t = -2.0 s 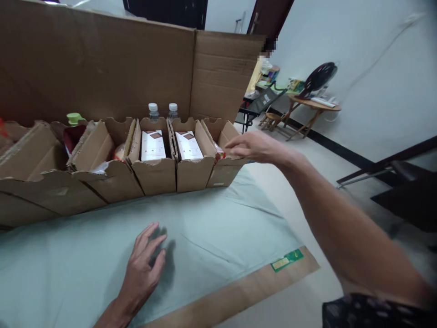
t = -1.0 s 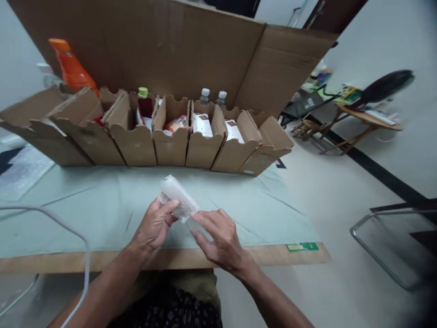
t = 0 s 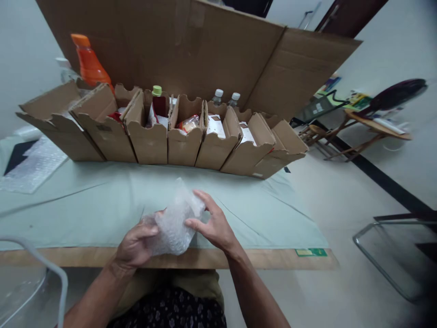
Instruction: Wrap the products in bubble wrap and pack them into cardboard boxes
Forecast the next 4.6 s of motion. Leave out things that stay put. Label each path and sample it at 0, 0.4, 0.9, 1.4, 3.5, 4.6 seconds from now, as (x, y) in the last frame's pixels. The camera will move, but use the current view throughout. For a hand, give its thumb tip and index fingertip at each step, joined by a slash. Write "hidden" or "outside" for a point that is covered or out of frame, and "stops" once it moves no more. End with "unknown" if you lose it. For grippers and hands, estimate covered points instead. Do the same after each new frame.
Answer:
bubble wrap sheet: (175, 221) (180, 207) (182, 201) (182, 201) (182, 201) hidden
bubble wrap sheet: hidden hidden hidden hidden (171, 229) (176, 211)
left hand: (161, 225)/(168, 220) (159, 202)/(158, 203) (187, 224)/(193, 209) (193, 237)/(198, 218) (132, 237)/(129, 231) (187, 237)/(191, 216)
right hand: (185, 220)/(190, 193) (215, 200)/(214, 208) unknown

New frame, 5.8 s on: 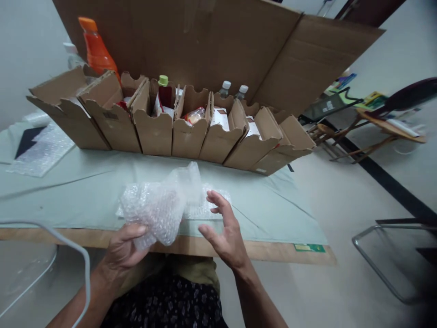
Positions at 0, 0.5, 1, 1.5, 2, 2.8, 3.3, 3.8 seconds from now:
bubble wrap sheet: (161, 206) (160, 277) (179, 175) stops
bubble wrap sheet: (188, 123) (188, 123) (188, 123) (188, 123) (200, 101) (183, 212) (183, 223) (190, 227)
right hand: (199, 224)/(210, 193) (223, 254)/(191, 212) (212, 175)/(214, 163) (202, 113)/(196, 112) (219, 86)/(216, 92) (210, 200)/(197, 184) (214, 204)/(213, 189) (222, 206)/(210, 199)

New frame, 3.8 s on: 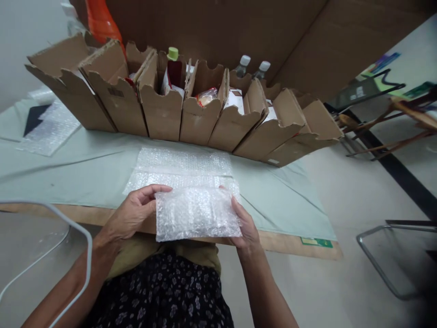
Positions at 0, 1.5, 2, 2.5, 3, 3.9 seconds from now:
bubble wrap sheet: (197, 213) (191, 184) (195, 193) stops
bubble wrap sheet: hidden hidden hidden (179, 87) (191, 113) (195, 208)
left hand: (167, 198)/(169, 191) (182, 189)/(186, 174) (182, 196)/(188, 179) (182, 196)/(189, 178) (133, 152)/(177, 159) (164, 216)/(172, 208)
right hand: (232, 195)/(219, 187) (202, 186)/(204, 173) (210, 91)/(205, 95) (168, 70)/(174, 72) (205, 154)/(193, 157) (231, 188)/(233, 188)

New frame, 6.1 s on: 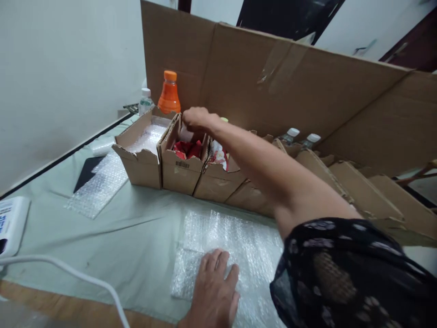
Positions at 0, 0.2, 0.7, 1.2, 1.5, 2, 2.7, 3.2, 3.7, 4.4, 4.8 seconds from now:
bubble wrap sheet: hidden (198, 121) (267, 310) (276, 306) outside (265, 300) (237, 263) stops
bubble wrap sheet: (149, 137) (149, 137) (149, 137) (149, 137) (149, 137) (149, 137) (149, 137) (149, 137) (136, 143) outside outside
left hand: (238, 291)/(238, 267) (234, 289)/(238, 270) outside/(248, 268) (249, 305)/(244, 275) outside/(297, 319) (231, 310)/(216, 271) (233, 283)/(236, 255) (238, 300)/(240, 263) (223, 297)/(228, 260) outside/(202, 268) outside

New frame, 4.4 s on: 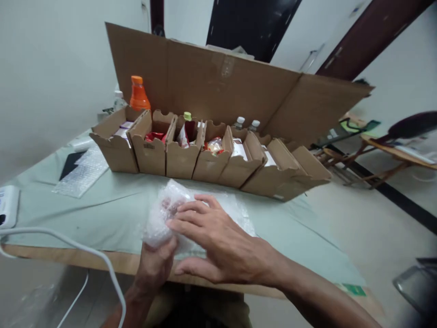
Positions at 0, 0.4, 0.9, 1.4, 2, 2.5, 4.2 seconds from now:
bubble wrap sheet: (166, 211) (218, 266) (204, 218) (203, 222) (199, 219) stops
left hand: (169, 234)/(159, 198) (210, 282)/(219, 258) (178, 218)/(169, 199) (176, 226)/(184, 223) (172, 219)/(177, 212) (156, 213)/(147, 202) (192, 233)/(194, 224)
right hand: (181, 255)/(175, 226) (246, 254)/(224, 235) (231, 226)/(236, 207) (229, 227)/(223, 223) (225, 230)/(222, 223) (224, 229)/(222, 226) (189, 168)/(188, 169)

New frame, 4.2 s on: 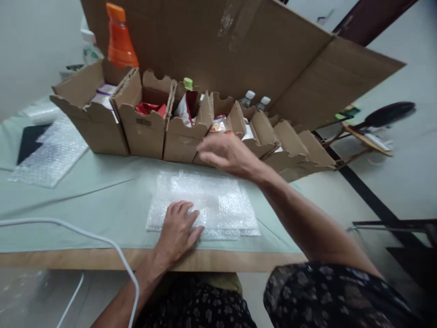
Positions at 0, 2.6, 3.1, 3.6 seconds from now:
bubble wrap sheet: (203, 206) (210, 213) (210, 209) (219, 209)
left hand: (199, 223)/(200, 214) (184, 202)/(171, 204) unknown
right hand: (200, 153)/(198, 155) (205, 232)/(198, 205) (196, 230)/(189, 207) (210, 232)/(205, 210)

